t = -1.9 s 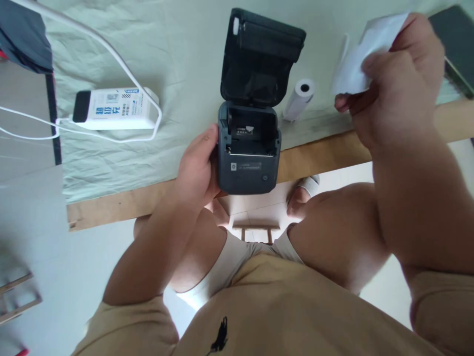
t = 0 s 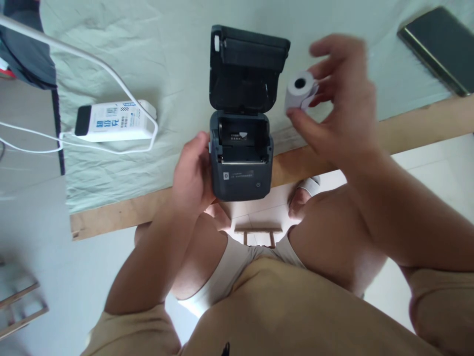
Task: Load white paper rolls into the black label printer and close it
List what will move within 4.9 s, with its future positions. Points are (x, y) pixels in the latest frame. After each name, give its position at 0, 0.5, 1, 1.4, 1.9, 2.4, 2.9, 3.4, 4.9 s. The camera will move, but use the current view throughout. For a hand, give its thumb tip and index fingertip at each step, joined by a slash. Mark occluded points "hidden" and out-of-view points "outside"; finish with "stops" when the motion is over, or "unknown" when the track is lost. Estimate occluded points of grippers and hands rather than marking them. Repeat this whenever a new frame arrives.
white paper roll with narrow core: (299, 94) (251, 136) (241, 145) (244, 150) hidden hidden hidden hidden (253, 147)
left hand: (207, 129)/(236, 138) (234, 143)/(241, 144) (224, 137)/(235, 136) (246, 162)/(225, 117) (243, 160)/(227, 121) (235, 140)/(233, 132) (210, 123)/(234, 114) (202, 117)/(235, 127) (208, 132)/(242, 142)
right hand: (291, 121)/(296, 66) (256, 139)/(254, 138) (254, 158)/(262, 167) (271, 136)/(268, 106) (263, 143)/(261, 105) (250, 152)/(244, 115) (253, 148)/(243, 106) (250, 145)/(241, 107) (264, 154)/(246, 124)

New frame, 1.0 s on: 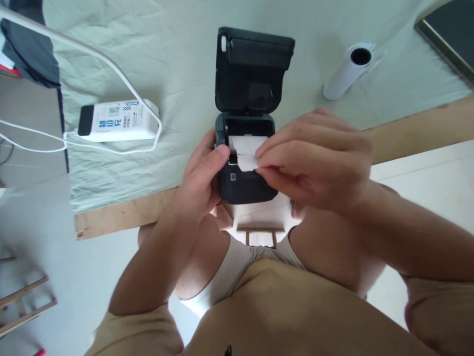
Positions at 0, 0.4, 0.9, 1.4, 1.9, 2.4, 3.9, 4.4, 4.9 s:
white paper roll with narrow core: (247, 147) (249, 152) hidden hidden hidden hidden (259, 149) (317, 108) (298, 105)
left hand: (229, 139)/(240, 137) (251, 165)/(230, 116) (249, 163)/(231, 122) (240, 142)/(238, 133) (214, 123)/(239, 115) (206, 118)/(241, 128) (212, 133)/(247, 143) (208, 123)/(243, 132) (213, 124)/(242, 135)
right hand: (260, 161)/(268, 170) (279, 139)/(277, 107) (270, 145)/(268, 105) (256, 154)/(249, 115) (258, 150)/(249, 106) (256, 147)/(246, 107) (270, 156)/(252, 124) (280, 124)/(299, 112) (339, 87)/(350, 24)

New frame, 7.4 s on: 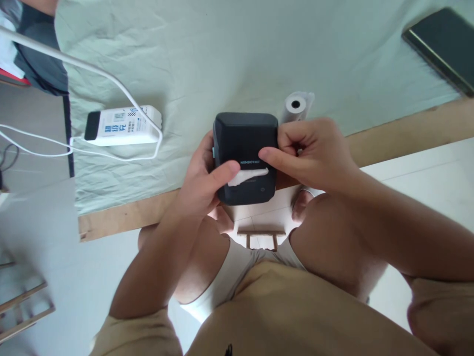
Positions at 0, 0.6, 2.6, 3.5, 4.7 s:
white paper roll with narrow core: (293, 109) (293, 109) (293, 109) (310, 91) (246, 152)
left hand: (239, 156)/(236, 138) (220, 136)/(238, 138) (213, 126)/(239, 135) (207, 128)/(241, 136) (250, 169)/(236, 134)
right hand: (259, 152)/(304, 159) (255, 152)/(294, 155) (304, 118)/(302, 93) (287, 116)/(312, 78) (289, 129)/(298, 59)

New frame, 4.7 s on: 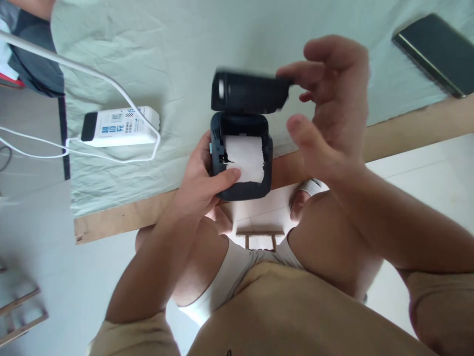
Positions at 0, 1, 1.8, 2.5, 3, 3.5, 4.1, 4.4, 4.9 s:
thin white paper roll with wide core: hidden hidden hidden hidden hidden hidden (345, 84) (251, 138) (242, 150)
white paper roll with narrow core: (244, 151) hidden hidden (254, 152) (317, 93) (299, 104) stops
left hand: (248, 168)/(234, 134) (233, 149)/(235, 144) (214, 133)/(228, 145) (228, 134)/(244, 142) (221, 133)/(234, 139) (224, 133)/(237, 139) (227, 131)/(238, 141) (227, 134)/(235, 141) (248, 166)/(231, 127)
right hand: (285, 128)/(293, 61) (253, 159)/(249, 115) (260, 170)/(268, 130) (254, 157)/(243, 134) (289, 112)/(295, 93) (304, 108)/(309, 70) (294, 132)/(290, 130) (257, 135)/(253, 139) (253, 167)/(251, 160)

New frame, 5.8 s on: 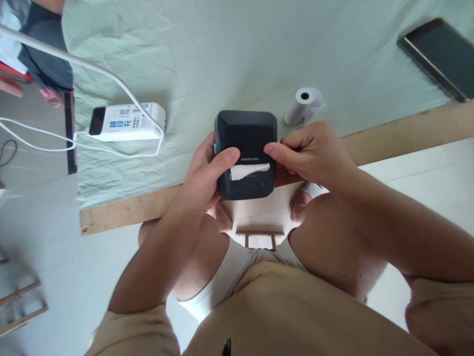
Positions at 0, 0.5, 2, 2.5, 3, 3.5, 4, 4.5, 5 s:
thin white paper roll with wide core: hidden hidden (258, 149) (406, 44) (356, 76) stops
white paper roll with narrow core: (301, 106) (301, 106) (301, 106) (301, 106) (301, 106) (300, 105) (307, 94) (269, 127) (250, 148)
left hand: (243, 142)/(241, 141) (211, 123)/(239, 132) (216, 125)/(240, 145) (219, 125)/(237, 138) (212, 128)/(238, 134) (217, 125)/(239, 134) (219, 125)/(241, 136) (242, 135)/(245, 141) (232, 137)/(240, 144)
right hand: (258, 150)/(302, 164) (266, 145)/(300, 165) (261, 155)/(251, 139) (356, 63)/(379, 48) (344, 91)/(358, 53) (285, 121)/(282, 90) (294, 117)/(308, 74) (278, 136)/(274, 131) (254, 159)/(257, 164)

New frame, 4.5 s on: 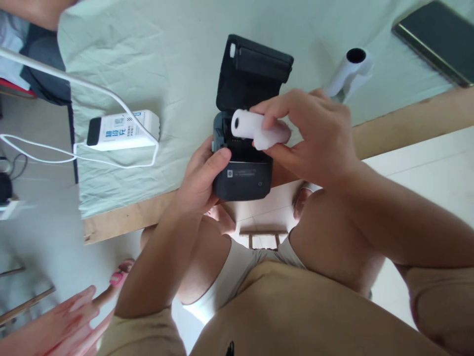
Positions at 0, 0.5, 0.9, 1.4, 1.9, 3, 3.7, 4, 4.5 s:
white paper roll with narrow core: (259, 128) (241, 149) (241, 151) hidden hidden hidden (242, 152) (244, 146) (247, 154)
left hand: (231, 138)/(237, 143) (221, 140)/(232, 146) (244, 163)/(232, 138) (242, 165)/(231, 138) (230, 148)/(229, 142) (211, 138)/(226, 138) (203, 127)/(229, 133) (213, 131)/(234, 137) (225, 135)/(239, 142)
right hand: (269, 136)/(263, 132) (245, 161)/(250, 166) (279, 122)/(277, 88) (258, 146)/(251, 117) (248, 152)/(238, 118) (251, 164)/(243, 127) (267, 129)/(257, 127) (256, 128)/(262, 128) (252, 160)/(239, 144)

